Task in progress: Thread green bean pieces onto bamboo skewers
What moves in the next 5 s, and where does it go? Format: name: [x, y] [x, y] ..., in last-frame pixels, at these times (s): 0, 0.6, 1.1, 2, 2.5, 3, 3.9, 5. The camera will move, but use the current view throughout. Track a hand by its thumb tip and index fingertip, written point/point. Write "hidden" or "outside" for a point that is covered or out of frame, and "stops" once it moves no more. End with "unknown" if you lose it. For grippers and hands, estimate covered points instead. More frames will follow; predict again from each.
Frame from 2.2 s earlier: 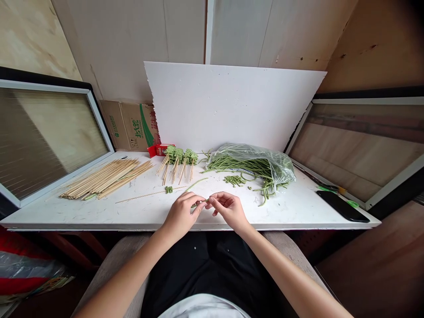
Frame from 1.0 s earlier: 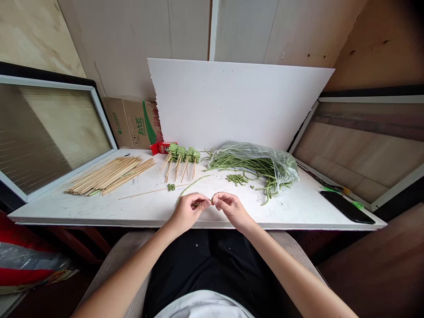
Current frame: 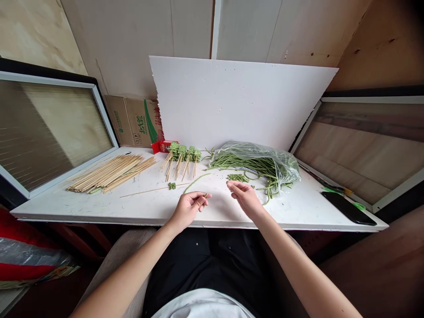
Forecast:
green bean tip: [229, 183] [242, 178] hidden hidden hidden hidden hidden hidden
left hand: [209, 196]/[211, 197] [208, 194]/[211, 193] [209, 194]/[205, 189] [208, 202]/[212, 201] [208, 203]/[210, 209] [207, 199]/[209, 203] [208, 203]/[210, 202] [208, 199]/[213, 196]
right hand: [229, 185]/[228, 185] [240, 178]/[242, 179] [219, 191]/[217, 192] [215, 206]/[214, 199] [213, 207]/[211, 205] [214, 201]/[213, 200] [214, 203]/[212, 200] [221, 192]/[222, 193]

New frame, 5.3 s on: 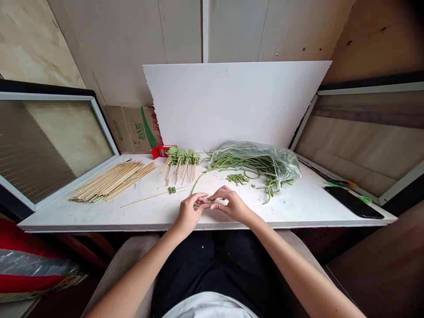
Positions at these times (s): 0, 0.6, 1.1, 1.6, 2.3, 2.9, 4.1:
long green bean: [193, 190] [192, 194] [196, 192] [193, 189] [191, 191] [182, 199] [186, 199]
short green bean piece: hidden hidden [214, 207] [224, 192] hidden hidden [224, 195]
left hand: [208, 203]/[208, 196] [208, 206]/[211, 207] [207, 206]/[209, 211] [206, 201]/[212, 201] [211, 207]/[208, 199] [209, 206]/[210, 212] [210, 206]/[218, 205]
right hand: [210, 208]/[208, 201] [211, 204]/[210, 206] [212, 207]/[212, 210] [224, 191]/[222, 191] [212, 201]/[208, 201] [213, 205]/[209, 208] [226, 186]/[226, 192]

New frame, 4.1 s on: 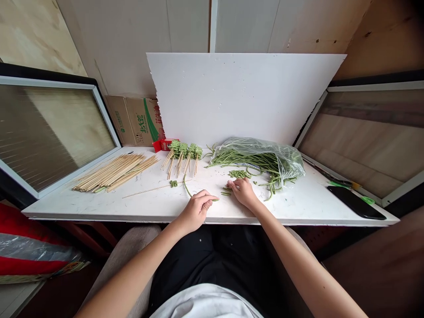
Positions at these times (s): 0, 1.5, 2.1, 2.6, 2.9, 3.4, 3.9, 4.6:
long green bean: [189, 193] [186, 191] [183, 192] [186, 192] [186, 193] [195, 199] [180, 195] [184, 194]
left hand: [213, 200]/[221, 199] [210, 202]/[212, 208] [212, 198]/[214, 198] [209, 198]/[217, 195] [207, 198]/[211, 189] [207, 197]/[208, 196] [207, 199]/[210, 207] [211, 198]/[218, 196]
right hand: [228, 181]/[228, 187] [211, 203]/[213, 205] [227, 183]/[228, 184] [229, 182]/[233, 189] [214, 206]/[211, 194] [213, 198]/[211, 195] [214, 199]/[211, 204] [237, 183]/[234, 183]

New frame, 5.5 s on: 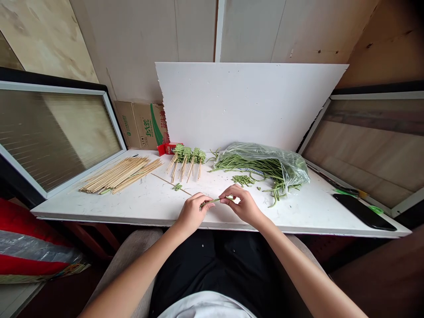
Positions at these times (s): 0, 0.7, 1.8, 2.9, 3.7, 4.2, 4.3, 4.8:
long green bean: [204, 204] [184, 202] [206, 205] [201, 204] [205, 205] [209, 202] [209, 202] [211, 208]
left hand: [214, 203]/[214, 202] [213, 204]/[216, 211] [214, 205]/[216, 194] [210, 201]/[212, 205] [212, 204]/[216, 196] [212, 202]/[214, 200] [212, 203]/[215, 201] [214, 206]/[217, 214]
right hand: [221, 200]/[220, 199] [216, 205]/[216, 207] [218, 204]/[214, 203] [225, 195]/[224, 194] [232, 190]/[229, 193] [220, 202]/[219, 199] [218, 204]/[218, 201] [215, 206]/[217, 210]

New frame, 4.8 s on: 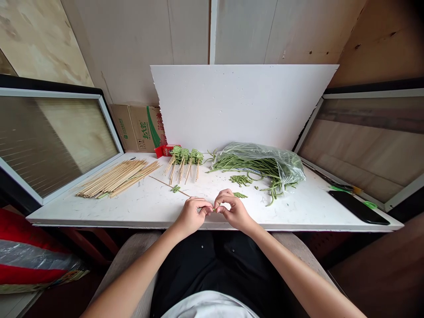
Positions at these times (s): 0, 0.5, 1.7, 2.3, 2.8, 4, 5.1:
long green bean: [209, 208] [200, 200] [209, 203] [200, 208] stops
bamboo skewer with bean pieces: [168, 185] [168, 185] [168, 185] [168, 185] [168, 185] [163, 190] [192, 197]
short green bean piece: hidden hidden hidden [220, 200] [223, 193] [222, 190] [231, 188]
left hand: [212, 207]/[215, 214] [205, 195]/[204, 199] [212, 202]/[213, 201] [211, 204]/[210, 209] [205, 198]/[206, 194] [157, 190]/[162, 190] [186, 200]/[186, 202]
right hand: [213, 207]/[215, 211] [239, 185]/[240, 186] [216, 202]/[214, 203] [218, 201]/[218, 202] [223, 193]/[220, 191] [226, 191]/[226, 199] [233, 189]/[230, 188]

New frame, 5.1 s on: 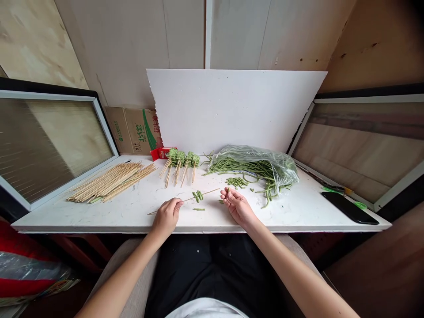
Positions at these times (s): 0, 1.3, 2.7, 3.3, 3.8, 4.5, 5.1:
bamboo skewer with bean pieces: [187, 200] [186, 202] [185, 203] [190, 201] [190, 202] [190, 203] [199, 203]
short green bean piece: [226, 190] [222, 192] [221, 194] [227, 192] [226, 192] [224, 194] [215, 197]
right hand: [228, 192]/[225, 191] [225, 194]/[223, 190] [221, 195]/[222, 194] [228, 190]/[228, 191] [226, 192]/[226, 192] [225, 193]/[224, 193] [215, 198]/[217, 201]

